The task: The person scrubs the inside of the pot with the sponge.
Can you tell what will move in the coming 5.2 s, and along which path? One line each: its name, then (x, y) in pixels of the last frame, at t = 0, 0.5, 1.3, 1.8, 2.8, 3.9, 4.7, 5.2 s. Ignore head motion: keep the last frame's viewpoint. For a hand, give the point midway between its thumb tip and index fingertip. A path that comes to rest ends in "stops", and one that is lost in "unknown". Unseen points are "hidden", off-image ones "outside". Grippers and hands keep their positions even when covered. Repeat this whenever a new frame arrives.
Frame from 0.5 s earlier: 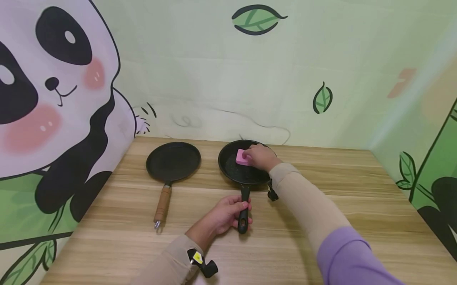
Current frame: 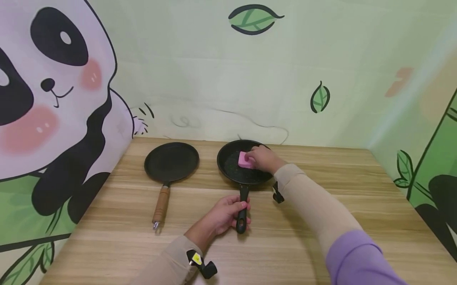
pink sponge: (246, 160) (246, 163) (246, 163) (242, 153) (241, 156) (237, 174) (229, 170) (227, 159)
right hand: (244, 161) (246, 166) (246, 164) (242, 154) (242, 158) (240, 174) (231, 172) (227, 162)

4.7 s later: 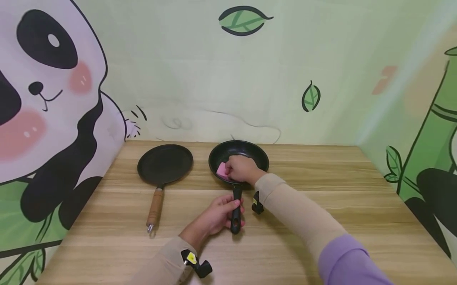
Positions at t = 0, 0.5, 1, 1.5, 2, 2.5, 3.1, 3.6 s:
pink sponge: (224, 170) (221, 160) (225, 155) (237, 158) (236, 168) (238, 152) (268, 140) (282, 153)
right hand: (225, 173) (222, 162) (226, 157) (239, 159) (237, 170) (238, 155) (264, 142) (275, 152)

